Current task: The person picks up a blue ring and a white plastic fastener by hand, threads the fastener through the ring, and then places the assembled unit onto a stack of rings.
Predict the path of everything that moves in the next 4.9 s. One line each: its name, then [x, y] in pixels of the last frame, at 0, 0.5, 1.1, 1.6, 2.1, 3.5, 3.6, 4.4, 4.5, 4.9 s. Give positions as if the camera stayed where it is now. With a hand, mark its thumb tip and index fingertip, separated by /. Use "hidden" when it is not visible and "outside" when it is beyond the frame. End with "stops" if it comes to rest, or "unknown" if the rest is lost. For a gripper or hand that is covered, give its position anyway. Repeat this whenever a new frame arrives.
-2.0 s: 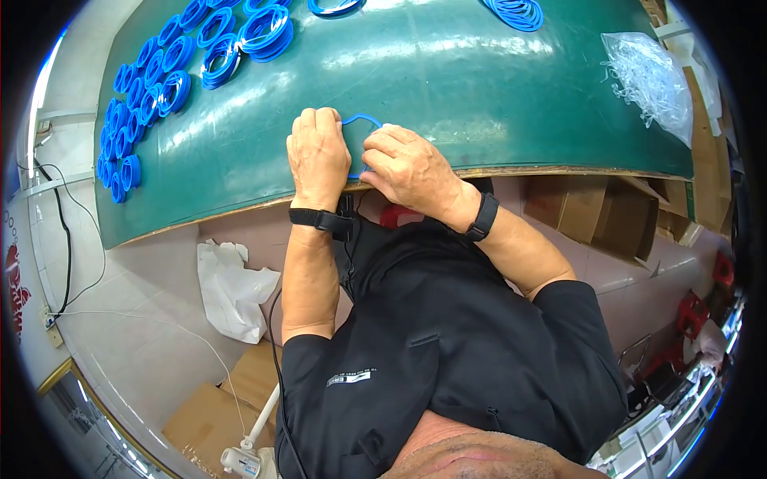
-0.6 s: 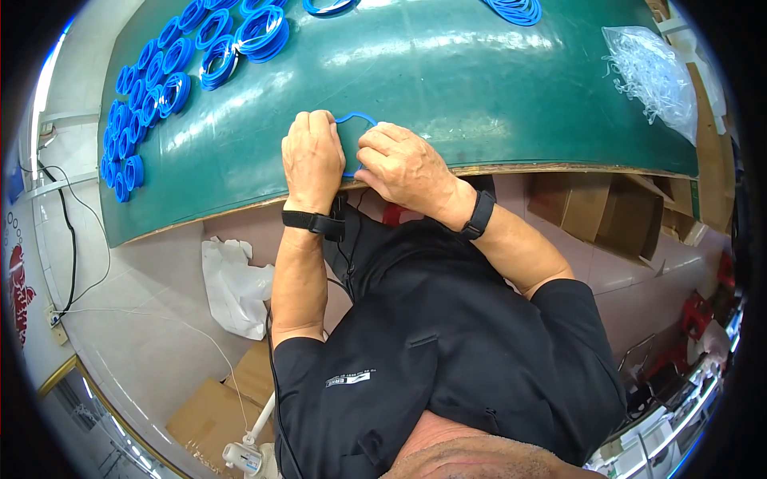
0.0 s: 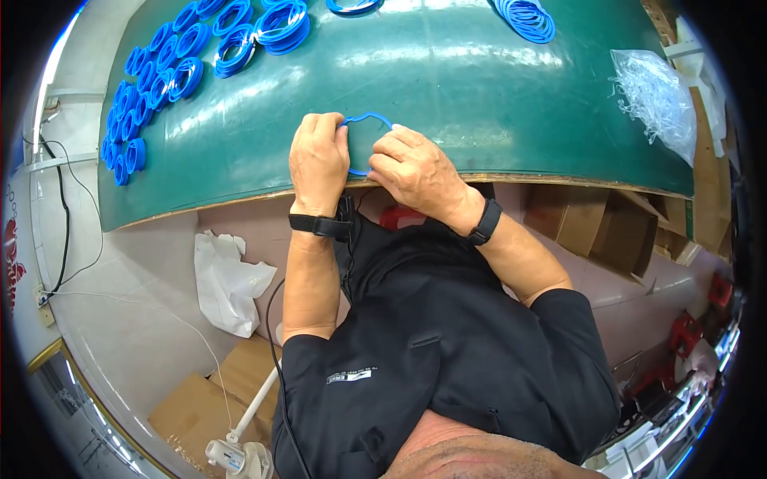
left hand: [340, 126]/[339, 121] [347, 127]/[349, 122] [349, 122]/[347, 122] [350, 122]/[345, 120] [348, 126]/[344, 122] [358, 143]/[352, 141] [358, 143]/[352, 141] [363, 189]/[351, 170] [364, 187]/[349, 170] [361, 182]/[345, 165]
right hand: [376, 177]/[379, 166] [376, 177]/[379, 168] [376, 178]/[380, 168] [376, 179]/[383, 169] [376, 178]/[384, 168] [367, 142]/[362, 136] [368, 142]/[363, 136] [372, 166]/[369, 152] [378, 179]/[373, 166] [387, 188]/[379, 179]

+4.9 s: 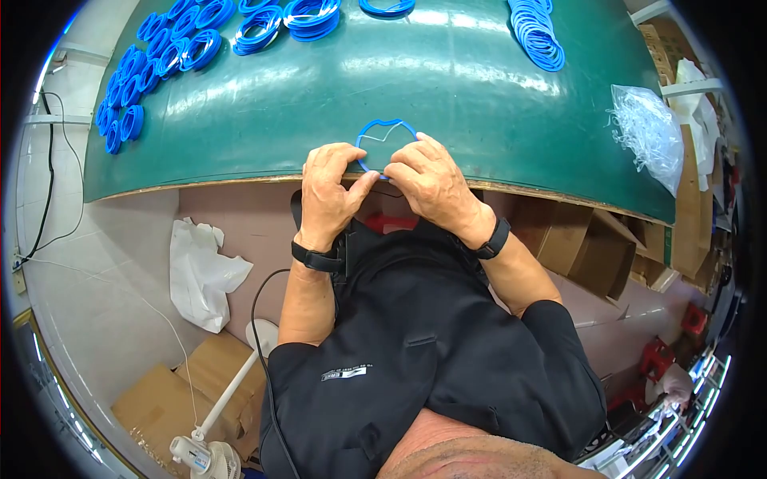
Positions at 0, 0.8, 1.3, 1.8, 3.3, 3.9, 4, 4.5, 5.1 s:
blue plastic ring: [387, 148] [392, 147] [396, 146] [394, 161] [375, 130] [371, 127] stops
translucent white plastic strip: [383, 139] [388, 135] [386, 132] hidden [392, 143] [434, 141] [439, 141] [528, 125] hidden
left hand: [372, 175]/[360, 156] [369, 146]/[360, 133] [377, 148]/[369, 130] [377, 130]/[378, 139] [340, 114]/[345, 124] [335, 114]/[339, 122] stops
right hand: [396, 185]/[392, 174] [397, 178]/[399, 169] [397, 143]/[400, 133] [393, 150]/[396, 145] [413, 154]/[413, 148] [477, 157]/[480, 156] [484, 156]/[486, 156] [560, 140]/[559, 143] [670, 146]/[672, 148]

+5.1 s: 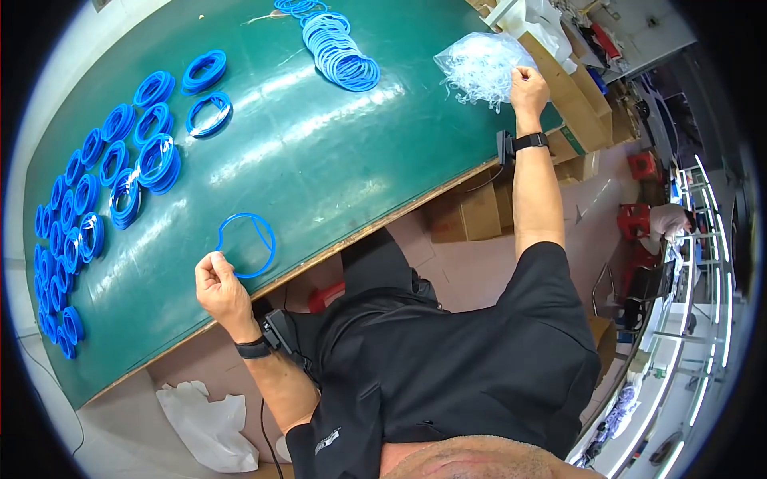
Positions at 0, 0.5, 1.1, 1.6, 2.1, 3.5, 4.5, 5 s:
blue plastic ring: [246, 245] [247, 245] [249, 244] [256, 237] [249, 233] [210, 112] stops
right hand: [513, 68]/[516, 69] [498, 74]/[500, 72] [519, 85]/[527, 75] [311, 216]/[294, 205] [273, 256]/[266, 253] [208, 131]/[211, 122] [329, 84]/[341, 79] [338, 80]/[348, 80]

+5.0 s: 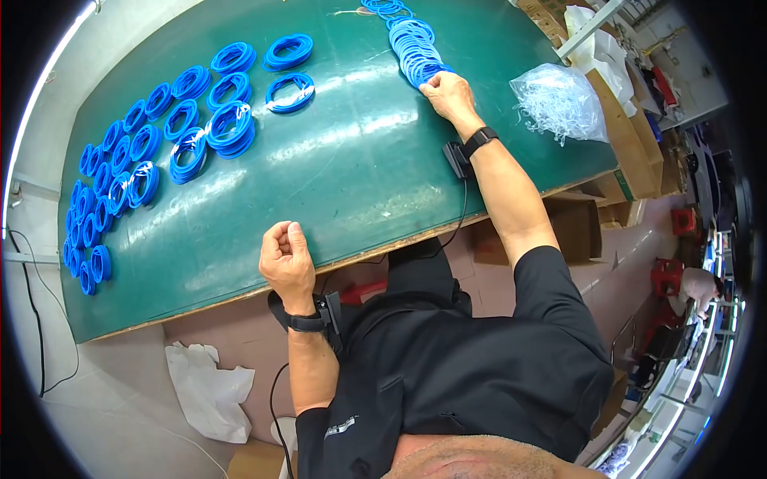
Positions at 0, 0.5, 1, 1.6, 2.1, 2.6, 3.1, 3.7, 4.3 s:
blue plastic ring: [429, 77] [433, 84] [350, 177] [324, 222] [331, 222] [335, 227] stops
left hand: [293, 224]/[290, 226] [294, 225]/[291, 226] [298, 225]/[293, 224] [299, 225]/[295, 226] [311, 225]/[303, 223] [314, 226]/[310, 222] [314, 222]/[312, 218] [315, 220]/[315, 214] [316, 219]/[315, 212]
right hand: [420, 87]/[429, 89] [428, 85]/[437, 86] [368, 173]/[373, 171] [340, 252]/[341, 246] [343, 239]/[337, 224] [343, 240]/[335, 220] [335, 231]/[324, 212] [339, 229]/[331, 210] [339, 230]/[332, 210]

